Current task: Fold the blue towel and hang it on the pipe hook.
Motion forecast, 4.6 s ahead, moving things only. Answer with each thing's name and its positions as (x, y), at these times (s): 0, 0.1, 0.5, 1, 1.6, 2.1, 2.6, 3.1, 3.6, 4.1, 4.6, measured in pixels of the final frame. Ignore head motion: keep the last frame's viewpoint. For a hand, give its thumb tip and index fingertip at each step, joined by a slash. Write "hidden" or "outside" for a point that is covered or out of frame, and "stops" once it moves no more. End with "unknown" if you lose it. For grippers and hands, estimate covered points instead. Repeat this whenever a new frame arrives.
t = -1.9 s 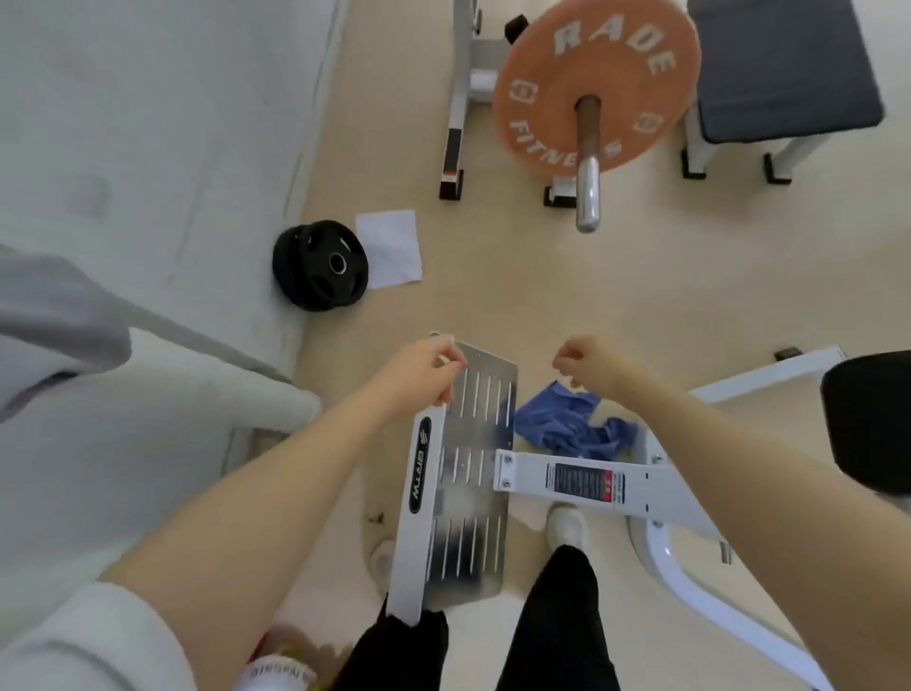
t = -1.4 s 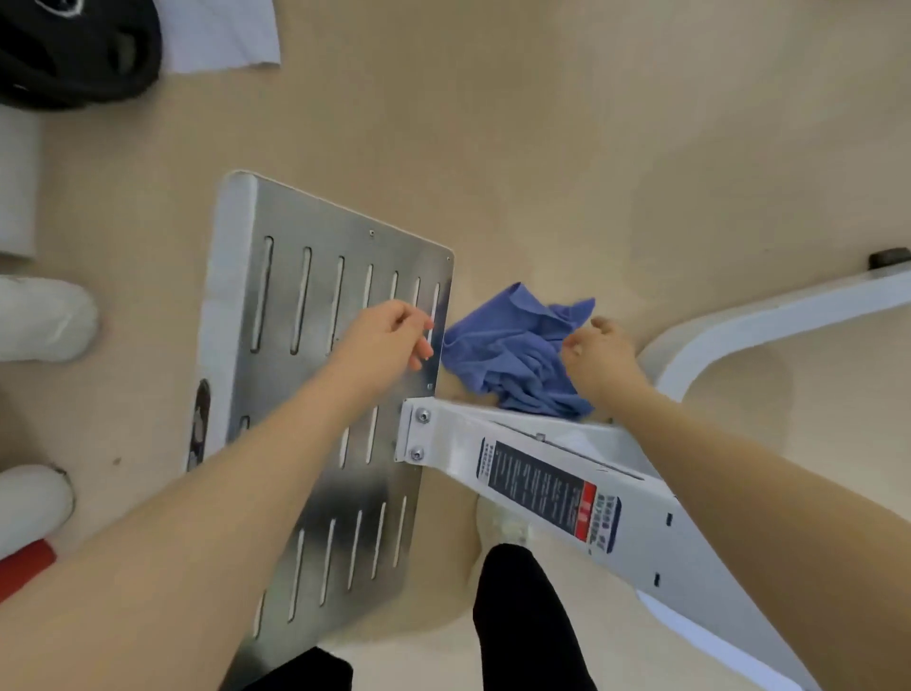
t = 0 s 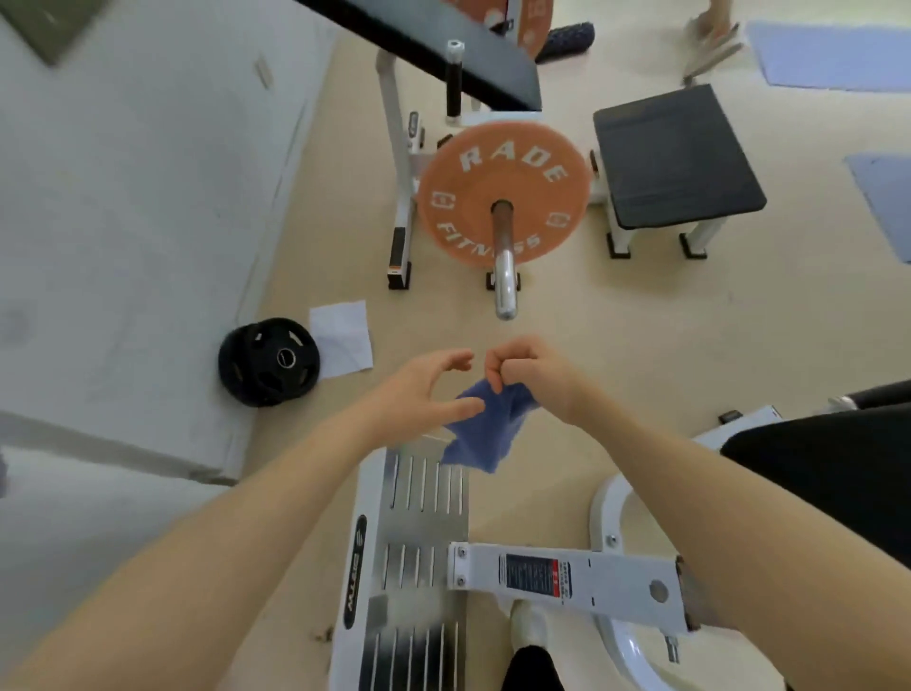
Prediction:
blue towel: (490, 425) (490, 423) (451, 505) (378, 591) outside outside outside outside outside outside outside
left hand: (479, 408)/(477, 359) (469, 392)/(466, 381) (405, 393)/(421, 415) (290, 411)/(338, 409) outside outside outside outside (107, 653)/outside outside outside
right hand: (505, 385)/(498, 395) (499, 364)/(495, 377) (428, 349)/(392, 350) (342, 483)/(325, 470) (189, 539)/(212, 562) outside outside outside/(117, 644) (104, 653)/(168, 614) (218, 500)/(262, 487) outside

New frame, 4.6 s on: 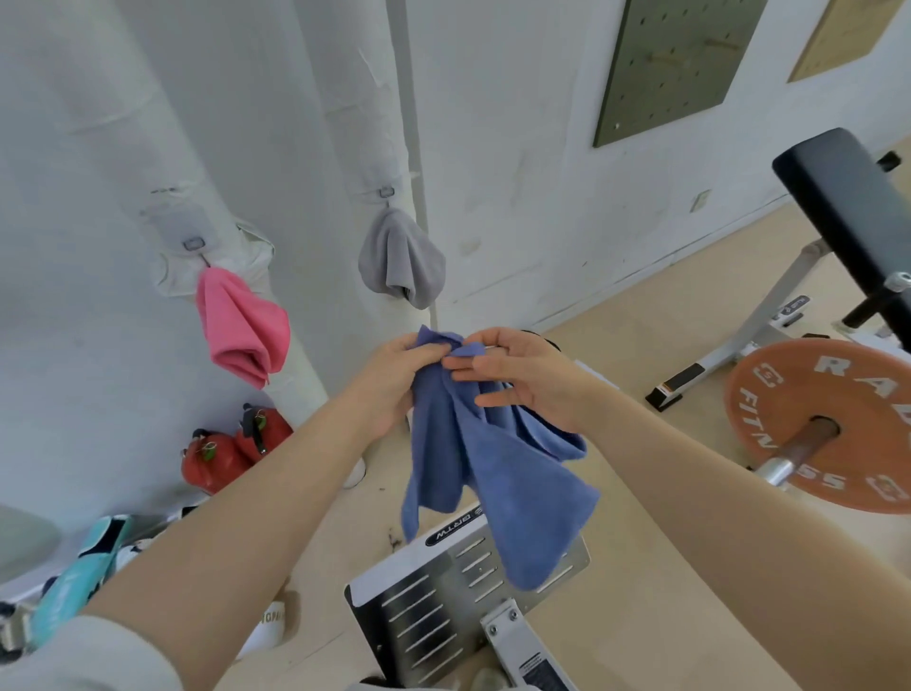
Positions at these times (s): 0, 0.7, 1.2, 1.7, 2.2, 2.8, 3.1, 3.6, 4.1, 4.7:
blue towel: (491, 456) (475, 443) (509, 448) (445, 403) (431, 383) (426, 408) (434, 382) (451, 408) (458, 432) (438, 385)
left hand: (449, 347)/(462, 346) (454, 333)/(484, 349) (463, 339)/(486, 336) (340, 289)/(359, 286) (308, 312)/(324, 306) (313, 311)/(329, 317) (383, 300)/(404, 310) (435, 318)/(467, 327) (429, 322)/(452, 326) (385, 311)/(406, 318)
right hand: (468, 365)/(458, 354) (450, 334)/(458, 347) (480, 342)/(488, 341) (522, 411)/(558, 419) (533, 342)/(535, 355) (511, 337)/(534, 336) (445, 325)/(444, 317) (444, 335)/(444, 338) (446, 332)/(477, 351) (473, 352)/(510, 383)

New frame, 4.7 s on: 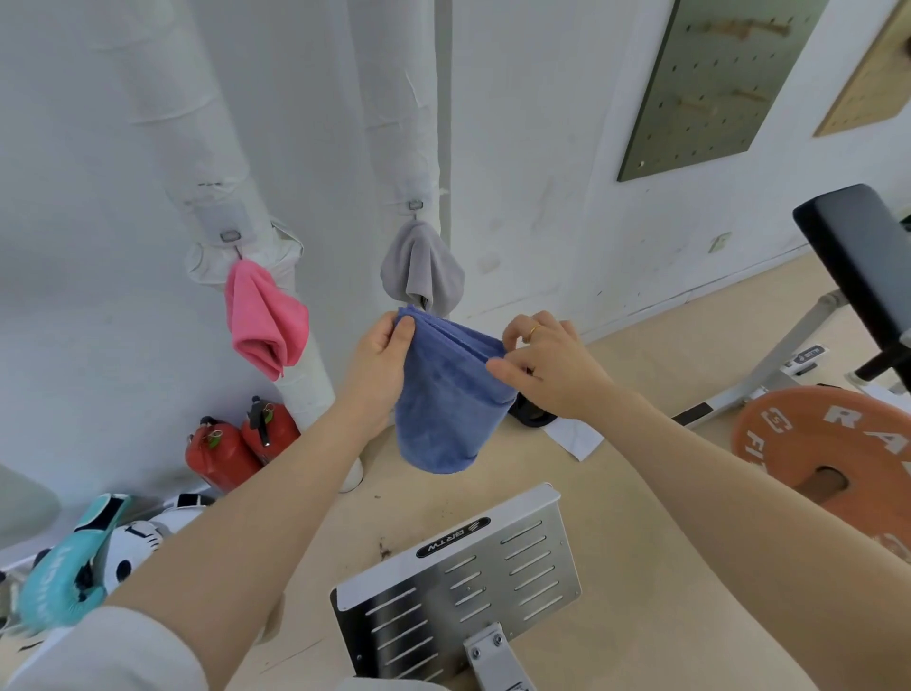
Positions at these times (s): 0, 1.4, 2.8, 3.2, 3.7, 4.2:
blue towel: (450, 389) (441, 388) (464, 403) (465, 374) (422, 385) (446, 380)
left hand: (407, 313)/(426, 322) (375, 300)/(398, 303) (393, 310)/(418, 320) (371, 297)/(457, 323) (385, 319)/(413, 336) (390, 326)/(402, 329)
right hand: (487, 359)/(519, 394) (489, 323)/(481, 327) (491, 324)/(504, 323) (493, 286)/(483, 294) (475, 334)/(469, 338) (469, 323)/(475, 310)

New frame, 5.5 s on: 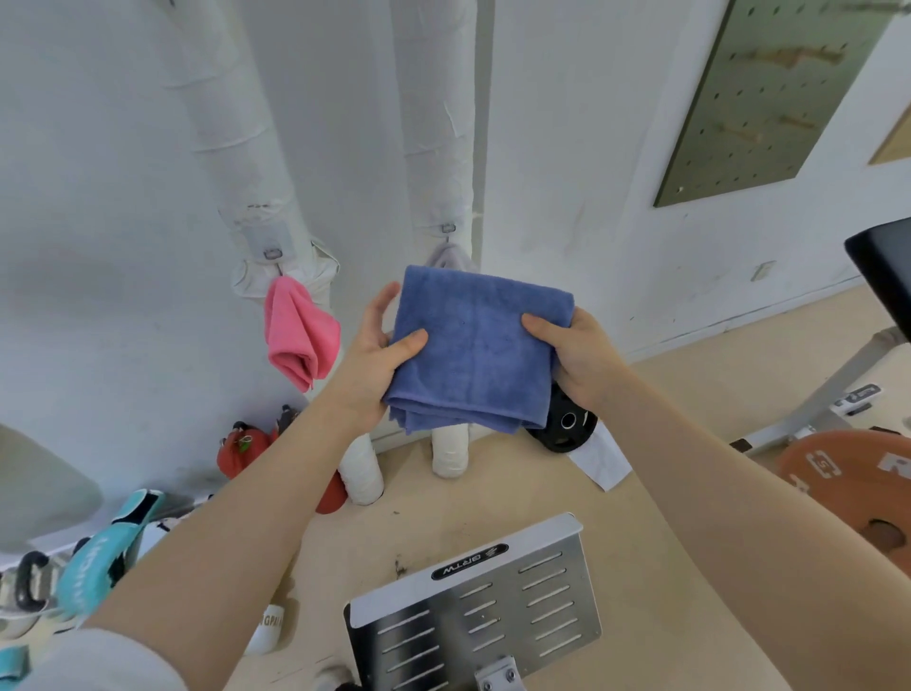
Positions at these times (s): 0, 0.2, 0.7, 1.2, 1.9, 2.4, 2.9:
blue towel: (477, 349) (482, 336) (395, 155) outside outside outside hidden
left hand: (431, 331)/(411, 284) (402, 270)/(441, 279) (392, 78)/(400, 35) outside unknown
right hand: (521, 313)/(515, 306) (511, 283)/(495, 272) (364, 39)/(375, 58) outside unknown

